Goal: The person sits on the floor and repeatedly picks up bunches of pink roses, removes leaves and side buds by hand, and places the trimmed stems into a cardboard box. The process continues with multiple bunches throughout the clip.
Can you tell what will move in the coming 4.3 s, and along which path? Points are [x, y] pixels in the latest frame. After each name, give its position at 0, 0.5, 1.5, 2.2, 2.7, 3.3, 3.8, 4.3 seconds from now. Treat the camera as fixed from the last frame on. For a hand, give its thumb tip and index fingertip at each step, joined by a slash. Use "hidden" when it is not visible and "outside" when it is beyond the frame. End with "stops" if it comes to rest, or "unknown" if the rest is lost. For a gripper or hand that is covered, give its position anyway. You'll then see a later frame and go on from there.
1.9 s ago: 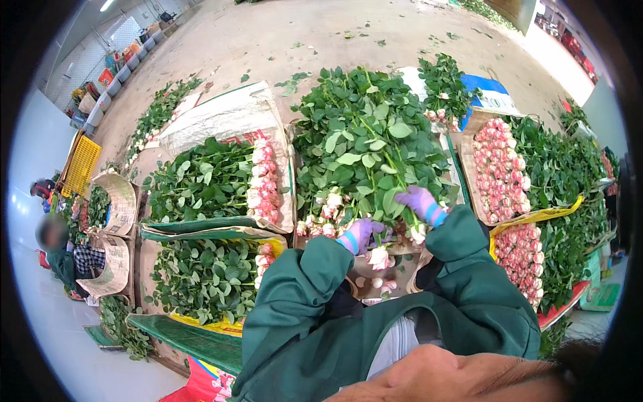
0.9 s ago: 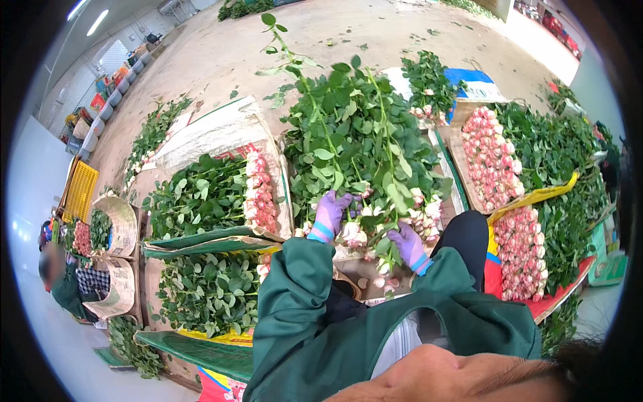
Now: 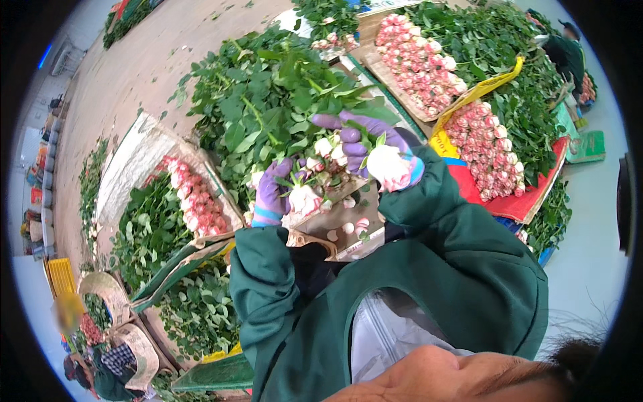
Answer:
long-stemmed pale pink rose: [337, 109] [374, 56] [533, 148] hidden hidden hidden hidden hidden
long-stemmed pink and white rose: [263, 129] [280, 116] [303, 129] [263, 127] [261, 103] [339, 101] [398, 48] [387, 106]
left hand: [285, 158]/[295, 154] [285, 169]/[296, 166] [297, 172]/[303, 168] [286, 170]/[277, 166] [280, 182]/[266, 169] [359, 199]/[348, 164] [337, 172]/[328, 148] [313, 178]/[303, 166]
right hand: [347, 115]/[316, 122] [384, 108]/[377, 88] [525, 169]/[531, 172] [291, 162]/[303, 165] [328, 172]/[329, 159] [347, 117]/[321, 124] [390, 75]/[378, 80] [411, 149]/[413, 147]

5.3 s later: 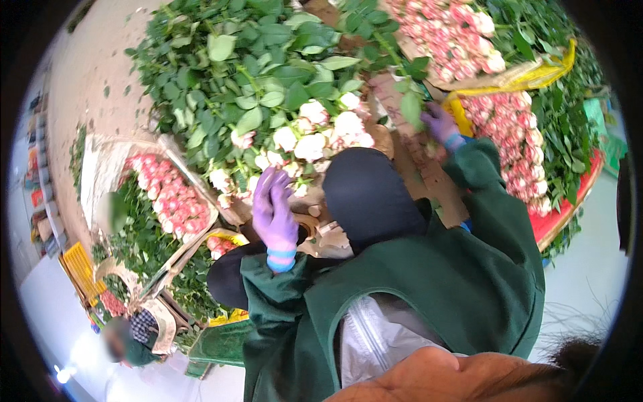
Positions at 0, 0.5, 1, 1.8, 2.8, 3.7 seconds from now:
long-stemmed pink and white rose: [392, 55] [94, 147] [121, 209] [131, 205] [109, 264] hidden
leafy pink-tipped rose: hidden hidden [197, 110] [197, 110] [162, 93] [224, 128]
left hand: [278, 187]/[269, 169] [188, 121]/[192, 112] [129, 182]/[132, 182] [144, 172]/[147, 177] [232, 212]/[217, 195] [181, 206]/[170, 198]
right hand: [421, 114]/[425, 102] [171, 123]/[164, 93] [242, 91]/[227, 77] [249, 96]/[237, 86] [178, 103]/[186, 102] [291, 192]/[282, 185]

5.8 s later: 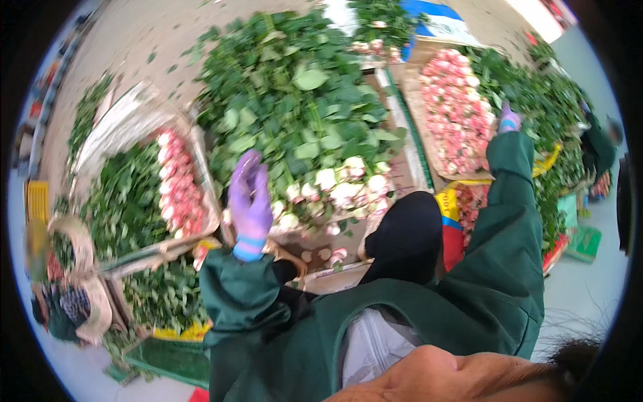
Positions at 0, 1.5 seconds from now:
left hand: [261, 172]/[250, 155] [212, 177]/[205, 164]
right hand: [499, 103]/[514, 104] [313, 191]/[320, 193]

